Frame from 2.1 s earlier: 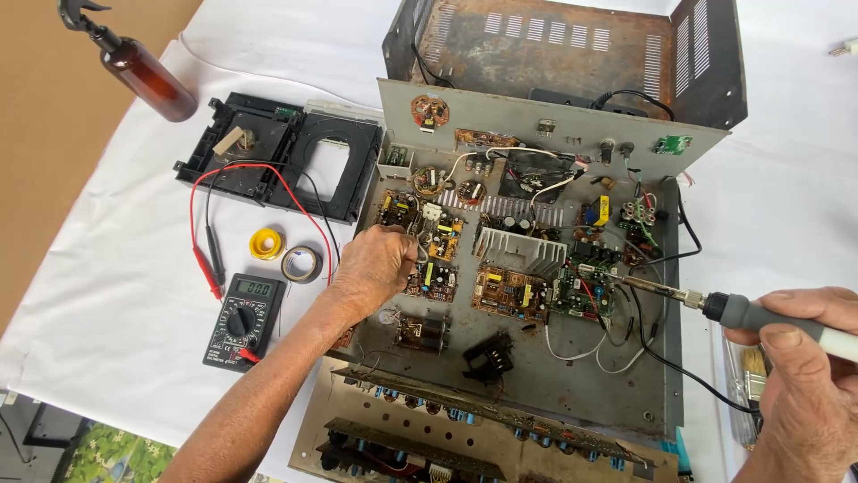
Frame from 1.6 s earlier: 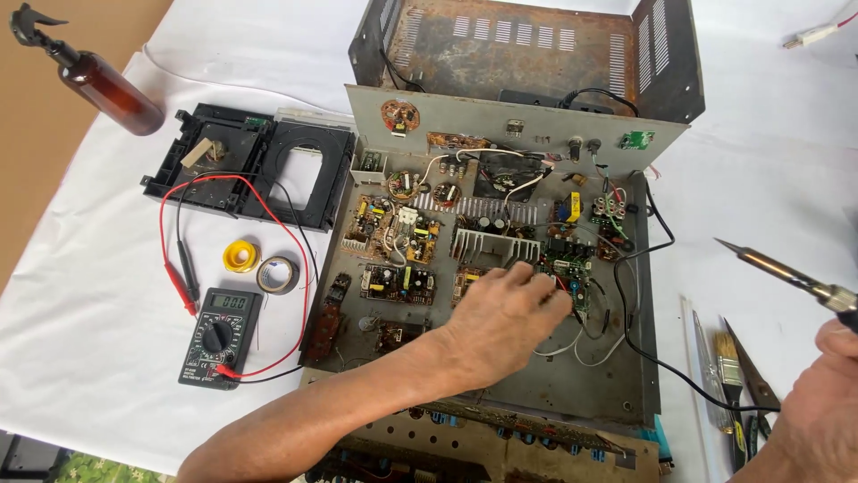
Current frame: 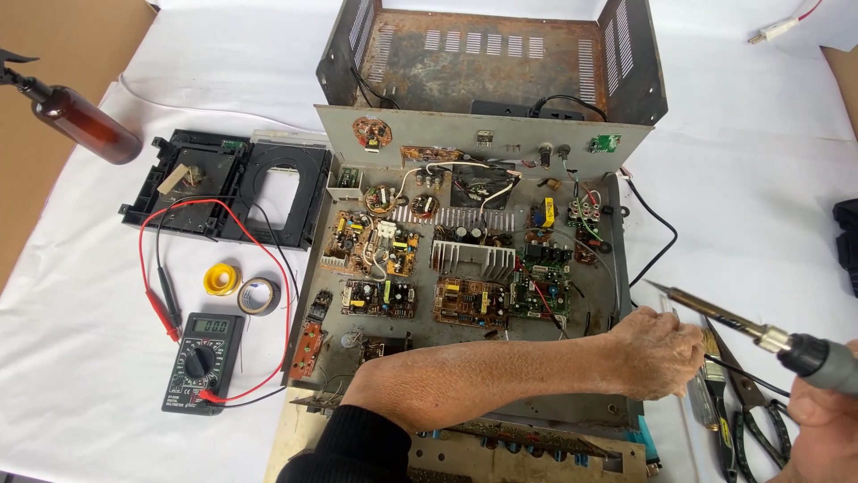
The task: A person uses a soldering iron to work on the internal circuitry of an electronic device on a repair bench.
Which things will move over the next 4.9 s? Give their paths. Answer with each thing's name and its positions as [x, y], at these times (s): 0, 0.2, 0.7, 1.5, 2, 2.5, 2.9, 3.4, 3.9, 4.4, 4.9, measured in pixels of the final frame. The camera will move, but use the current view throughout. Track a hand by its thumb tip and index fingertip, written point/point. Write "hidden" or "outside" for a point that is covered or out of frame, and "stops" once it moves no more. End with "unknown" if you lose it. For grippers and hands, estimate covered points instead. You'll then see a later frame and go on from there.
grey and white soldering iron: [818, 360] [758, 362] [695, 348] [666, 315] [572, 326] [572, 332] [570, 333] [554, 341] [549, 337] [561, 342] [614, 336]
small black plastic component: [454, 371] [454, 371] [454, 371] [454, 371] [454, 371] [471, 365] [474, 362] [477, 358] [476, 355] [474, 356] hidden
left hand: [686, 393]/[689, 344] [683, 389]/[661, 361] [678, 422]/[646, 391] [520, 442]/[519, 385] [384, 339]/[387, 299] [474, 390]/[451, 349] [458, 380]/[464, 356] [455, 375]/[461, 349] [458, 373]/[463, 343] [459, 378]/[464, 342] [507, 377]/[502, 357]
right hand: [816, 368]/[804, 393] [811, 392]/[801, 359] [696, 357]/[700, 319] [718, 336]/[665, 288] [567, 342]/[555, 309] [555, 347]/[541, 310] [558, 347]/[542, 314] [546, 355]/[528, 331] [540, 347]/[522, 329] [548, 357]/[534, 336] [595, 338]/[583, 323]

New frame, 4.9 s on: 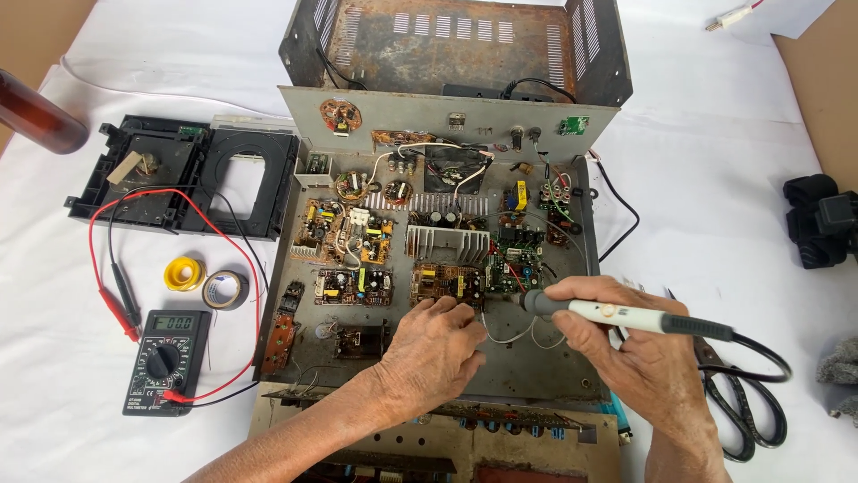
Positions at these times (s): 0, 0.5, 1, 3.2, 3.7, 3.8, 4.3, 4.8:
grey and white soldering iron: [579, 310] [536, 324] [493, 336] [534, 336] [592, 380] [575, 369] [482, 305] [432, 313]
left hand: [480, 359]/[475, 340] [490, 294]/[545, 293] [452, 300]/[506, 321] [491, 308]/[533, 317] [562, 340]/[599, 385] [538, 334]/[562, 389] [373, 357]/[400, 354] [331, 351]/[338, 323]
right hand: [561, 313]/[550, 300] [533, 343]/[560, 301] [473, 355]/[455, 325] outside [599, 413]/[599, 312] [578, 404]/[567, 311] [442, 317]/[429, 283] [403, 322]/[395, 300]

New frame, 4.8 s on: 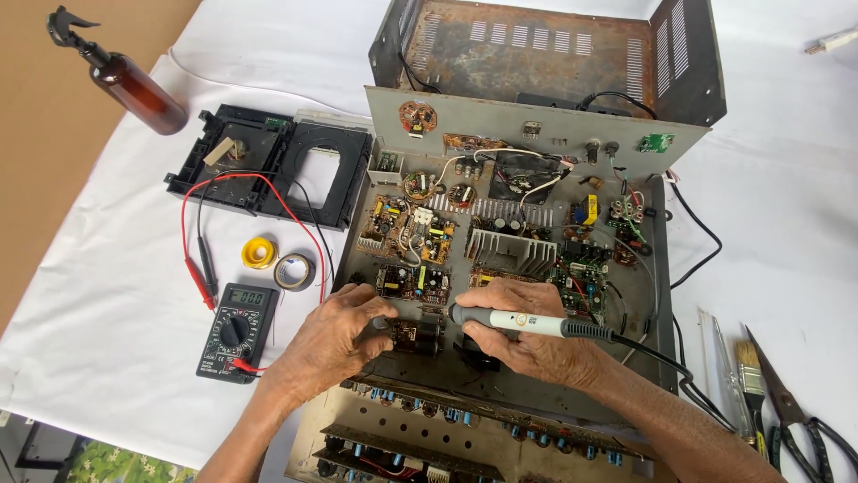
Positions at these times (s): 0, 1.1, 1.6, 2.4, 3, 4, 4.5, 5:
grey and white soldering iron: [496, 318] [490, 289] [489, 280] [486, 288] [485, 301] [490, 293] [508, 285] [505, 284]
left hand: [386, 343]/[395, 317] [404, 317]/[400, 310] [413, 288]/[424, 277] [411, 286]/[434, 261] [397, 290]/[432, 271] [402, 287]/[432, 270] [406, 290]/[433, 269] [409, 289]/[433, 273]
right hand: [466, 323]/[460, 300] [466, 293]/[463, 278] [464, 285]/[461, 271] [462, 289]/[457, 270] [457, 302]/[454, 284] [464, 293]/[464, 278] [481, 281]/[482, 270] [474, 290]/[475, 266]

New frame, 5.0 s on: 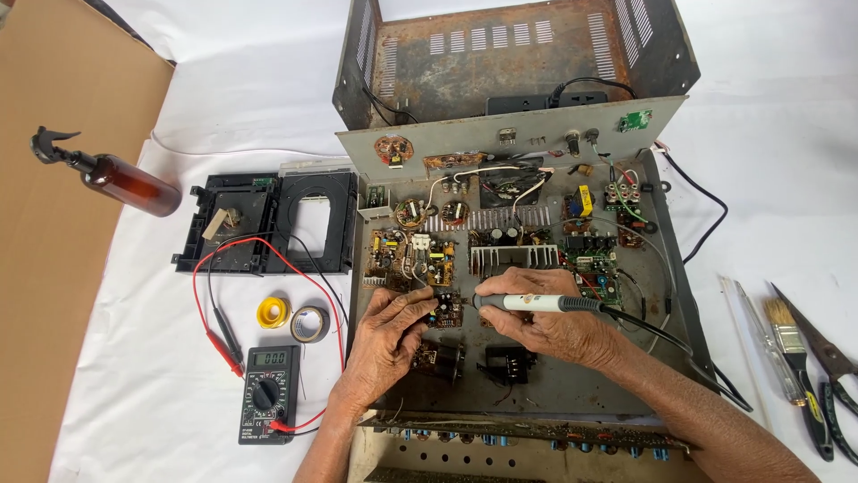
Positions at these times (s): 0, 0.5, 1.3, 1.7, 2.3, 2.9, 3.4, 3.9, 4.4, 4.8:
grey and white soldering iron: [509, 302] [504, 293] [478, 265] [481, 262] [484, 259] [480, 263] [480, 264] [487, 263] [481, 271] [482, 273]
left hand: [418, 322]/[438, 301] [424, 322]/[441, 304] [423, 323]/[437, 308] [424, 322]/[437, 307] [422, 322]/[426, 293] [448, 344]/[443, 290] [449, 340]/[446, 290] [442, 328]/[427, 280] [439, 331]/[414, 293] [435, 330]/[405, 294]
right hand: [480, 313]/[475, 290] [485, 313]/[476, 301] [463, 272]/[467, 264] [466, 272]/[466, 259] [467, 272]/[463, 259] [461, 274]/[458, 261] [461, 272]/[459, 260] [465, 271]/[463, 257] [462, 273]/[471, 276] [464, 275]/[467, 274]

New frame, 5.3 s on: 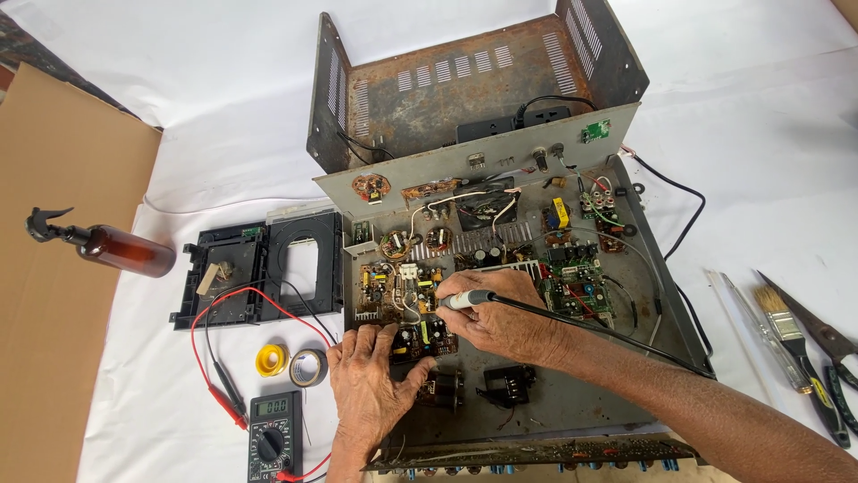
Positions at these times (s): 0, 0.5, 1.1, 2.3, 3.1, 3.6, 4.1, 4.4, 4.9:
grey and white soldering iron: [457, 301] [458, 295] [461, 300] [469, 296] [471, 300] stops
left hand: [432, 358]/[395, 329] [428, 357]/[396, 329] [417, 352]/[396, 330] [415, 348]/[402, 332] [431, 353]/[426, 312] [434, 350]/[425, 310] stops

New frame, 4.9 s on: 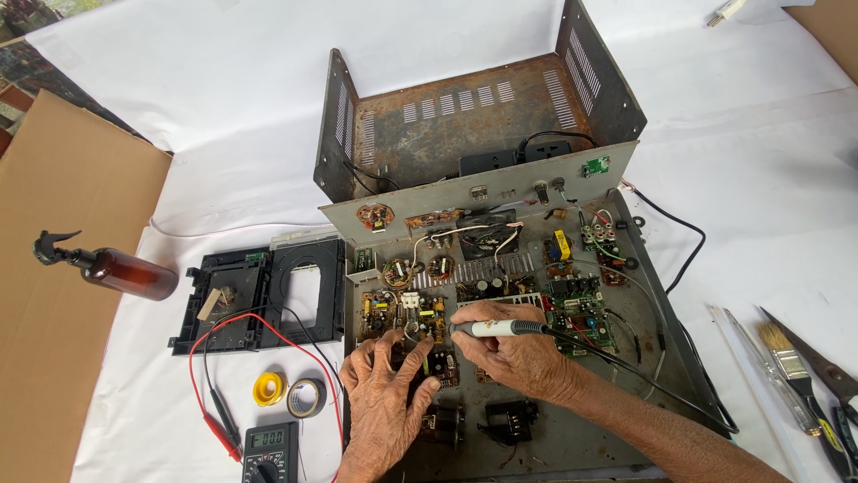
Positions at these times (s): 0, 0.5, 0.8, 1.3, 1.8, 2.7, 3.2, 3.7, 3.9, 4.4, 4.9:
grey and white soldering iron: [481, 329] [478, 329] [467, 329] [448, 312] [440, 317] [439, 301] [437, 312] [450, 309] [457, 296] [447, 286] [438, 273]
right hand: [456, 336]/[454, 320] [453, 337]/[450, 319] [442, 339]/[444, 329] [431, 329]/[432, 322] [423, 327]/[447, 338] [421, 311]/[452, 327] [423, 312]/[425, 311] [438, 307]/[441, 312] [441, 298]/[442, 296] [433, 295]/[435, 294] [421, 292]/[422, 285]

